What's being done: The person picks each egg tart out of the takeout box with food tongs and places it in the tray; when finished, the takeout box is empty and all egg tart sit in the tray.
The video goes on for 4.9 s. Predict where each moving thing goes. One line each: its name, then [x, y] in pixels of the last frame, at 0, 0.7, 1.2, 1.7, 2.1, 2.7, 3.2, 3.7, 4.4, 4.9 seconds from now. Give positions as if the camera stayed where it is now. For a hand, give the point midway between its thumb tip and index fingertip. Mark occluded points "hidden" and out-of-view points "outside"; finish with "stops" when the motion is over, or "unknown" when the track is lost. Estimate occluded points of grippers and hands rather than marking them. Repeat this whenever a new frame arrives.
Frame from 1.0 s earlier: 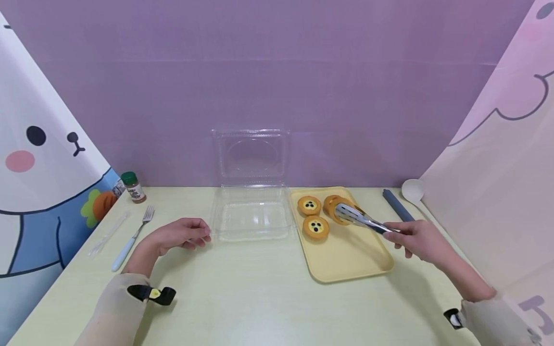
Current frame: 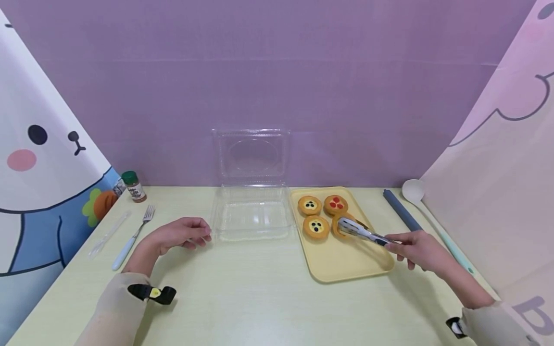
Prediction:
metal food tongs: [376, 238] [374, 239] [378, 235] [380, 232] [379, 232] [378, 231] [378, 231] [377, 231] [376, 231] [382, 220]
right hand: [384, 241] [382, 243] [386, 240] [387, 236] [386, 236] [384, 235] [384, 234] [382, 235] [383, 233] [389, 224]

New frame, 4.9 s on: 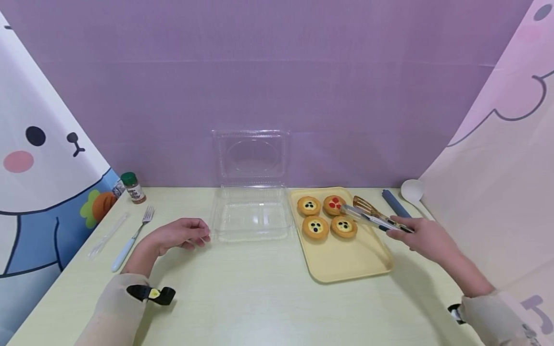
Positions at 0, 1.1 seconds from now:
metal food tongs: [381, 220] [395, 221]

